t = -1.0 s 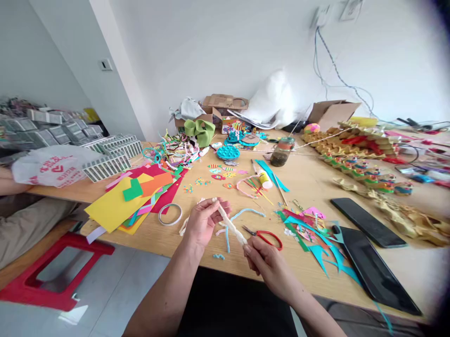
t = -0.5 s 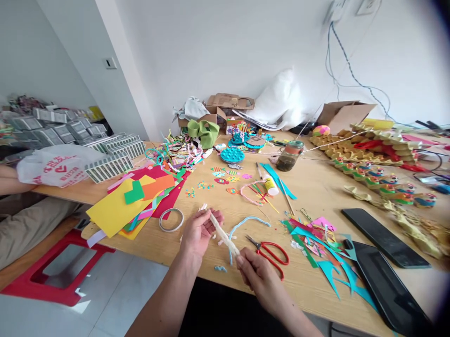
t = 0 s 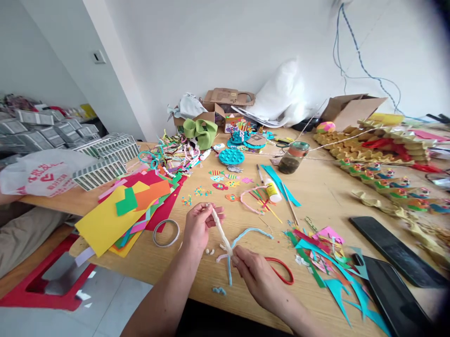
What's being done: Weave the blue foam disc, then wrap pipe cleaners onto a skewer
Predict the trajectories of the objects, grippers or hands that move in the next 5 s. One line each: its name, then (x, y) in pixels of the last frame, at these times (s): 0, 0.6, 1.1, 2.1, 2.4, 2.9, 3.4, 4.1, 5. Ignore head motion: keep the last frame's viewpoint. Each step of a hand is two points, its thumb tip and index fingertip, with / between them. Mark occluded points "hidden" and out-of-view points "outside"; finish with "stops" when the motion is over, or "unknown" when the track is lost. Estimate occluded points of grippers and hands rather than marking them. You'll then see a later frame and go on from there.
long light blue pipe cleaner: (239, 237) (239, 237) (239, 237) (239, 237) (239, 237) (232, 240) (240, 232) (230, 231) (251, 236)
cream pipe cleaner: (221, 230) (231, 217) (229, 217) (222, 216) (220, 216) (219, 212) stops
cream pipe cleaner: (222, 232) (233, 218) (230, 218) (232, 217) (229, 216) stops
left hand: (214, 206)/(213, 206) (219, 195)/(219, 196) (215, 202)/(213, 203) (228, 200)/(223, 198) (225, 201)/(222, 197) (227, 201)/(225, 198) (251, 226)/(246, 217) (236, 229)/(232, 234) (229, 250)/(226, 259)
right hand: (234, 256)/(241, 272) (247, 237)/(251, 256) (247, 231)/(252, 243) (292, 216)/(285, 224) (271, 224)/(266, 223) (265, 232)/(259, 234) (268, 224)/(265, 225) (263, 229)/(263, 236) (281, 212)/(288, 222)

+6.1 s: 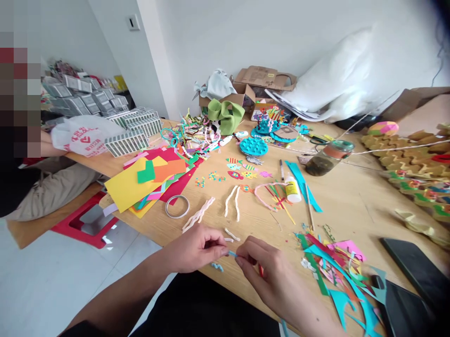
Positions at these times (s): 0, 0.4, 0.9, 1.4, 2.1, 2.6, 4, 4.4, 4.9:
long light blue pipe cleaner: (238, 257) (292, 280) (292, 280) (268, 264) (263, 258) (261, 259) (255, 231) (254, 229) (250, 226)
cream pipe cleaner: (228, 199) (228, 199) (221, 197) (249, 202) (244, 198) (244, 207) stops
left hand: (229, 249)/(226, 258) (232, 187)/(229, 189) (232, 185)/(230, 187) (255, 204)/(255, 201) (256, 206)/(257, 204) (254, 203)/(252, 208) (247, 195)/(240, 196) (249, 198)/(247, 198) (249, 201)/(249, 205)
right hand: (240, 257)/(239, 268) (275, 229)/(274, 239) (279, 236)/(277, 242) (258, 222)/(256, 231) (251, 221)/(251, 234) (250, 224)/(250, 235) (255, 240)/(251, 247) (252, 237)/(250, 246) (248, 237)/(244, 245)

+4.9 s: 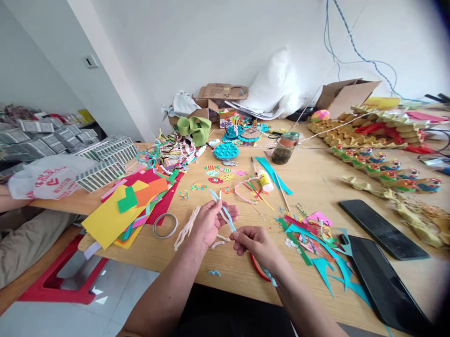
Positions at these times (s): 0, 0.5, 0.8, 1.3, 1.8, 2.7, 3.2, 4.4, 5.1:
red-handled scissors: (259, 266) (259, 266) (259, 266) (261, 251) (239, 254) (238, 246) (242, 261) (265, 262) (265, 262)
long light blue pipe cleaner: (231, 224) (227, 231) (223, 227) (216, 216) (223, 215) (226, 220) (189, 206) (161, 224) (166, 217)
cream pipe cleaner: (222, 208) (212, 194) (202, 190) (192, 195) (191, 193) (198, 196) (181, 201) (154, 218) (160, 216)
left hand: (225, 201)/(227, 205) (220, 195)/(223, 203) (211, 191)/(214, 200) (197, 188)/(200, 194) (199, 188)/(204, 197) (206, 194)/(212, 204) (189, 200)/(195, 209) (161, 218)/(165, 224) (167, 216)/(172, 223)
right hand: (231, 234)/(231, 243) (227, 232)/(226, 243) (256, 236)/(252, 242) (268, 254)/(262, 253) (229, 241)/(230, 251) (234, 230)/(231, 248) (233, 251)/(237, 263) (217, 275)/(205, 256) (294, 237)/(280, 231)

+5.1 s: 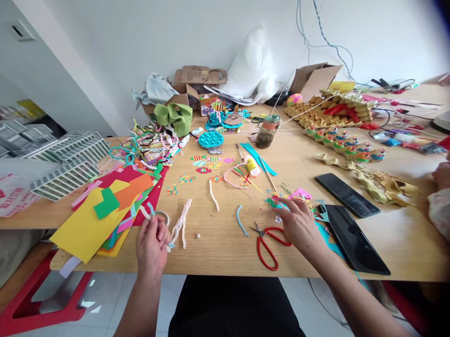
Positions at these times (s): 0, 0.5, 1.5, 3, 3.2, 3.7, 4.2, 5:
long light blue pipe cleaner: (155, 216) (155, 218) hidden (184, 229) (169, 225) (168, 228) (183, 222) (196, 223)
cream pipe cleaner: (148, 216) (147, 216) hidden (187, 223) (170, 219) (168, 221) (180, 218) (193, 218)
cream pipe cleaner: (212, 195) (212, 195) (212, 195) (212, 195) (212, 195) (212, 195) (212, 195) (202, 216)
bunch of pale pink pipe cleaners: (181, 223) (181, 223) (181, 223) (185, 229) (170, 223) (169, 223) (186, 218) (199, 219)
short light blue pipe cleaner piece: (239, 220) (247, 207) hidden hidden hidden hidden hidden hidden
right hand: (283, 213)/(270, 210) (254, 213)/(255, 219) (287, 208)/(284, 204) (185, 212)/(190, 216) (188, 207)/(183, 207) (206, 207)/(204, 210) (201, 207)/(205, 210) (203, 220)/(208, 225)

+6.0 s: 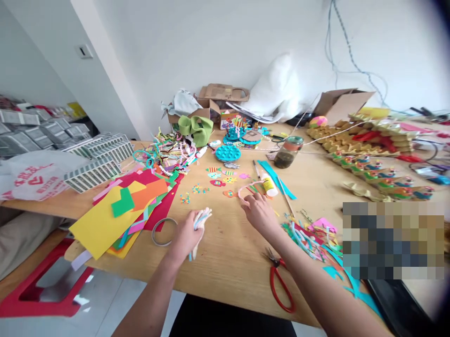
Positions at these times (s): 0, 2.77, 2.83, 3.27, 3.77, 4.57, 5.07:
long light blue pipe cleaner: (199, 225) (195, 234) stops
wooden skewer: (288, 199) (288, 199) (288, 199) (289, 205) (295, 185) (251, 239) (249, 240)
left hand: (205, 231)/(203, 215) (179, 165)/(178, 166) (179, 165)/(177, 165) (179, 179)/(178, 173) (176, 195)/(174, 190) (253, 234)/(249, 233) (247, 223)/(249, 221)

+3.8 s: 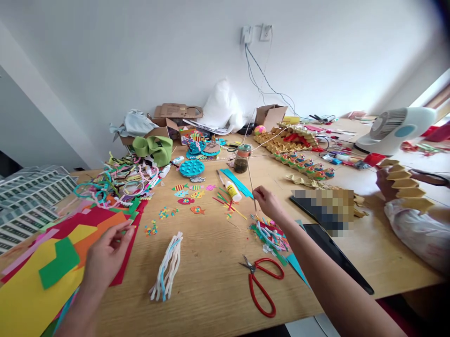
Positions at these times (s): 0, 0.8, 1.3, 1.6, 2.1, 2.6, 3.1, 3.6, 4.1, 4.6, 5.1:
wooden skewer: (252, 187) (224, 251) (222, 253) (218, 246) (216, 240) (209, 233) (209, 235) (209, 237) (212, 238) (212, 238) (217, 242)
left hand: (134, 231)/(132, 225) (220, 252)/(217, 250) (214, 240)/(216, 237) (214, 230)/(213, 233) (211, 226)/(209, 228) (205, 222)/(202, 223) (202, 222)/(200, 223) (201, 223)/(199, 225) (202, 224)/(200, 227) (201, 223)/(200, 226) (207, 224)/(206, 228)
right hand: (255, 192)/(253, 199) (247, 274)/(248, 284) (231, 276)/(236, 284) (225, 255)/(222, 262) (234, 250)/(229, 264) (247, 260)/(245, 269) (247, 260)/(242, 266) (246, 260)/(245, 272) (249, 265)/(247, 275) (248, 270)/(242, 271) (251, 275)/(245, 280)

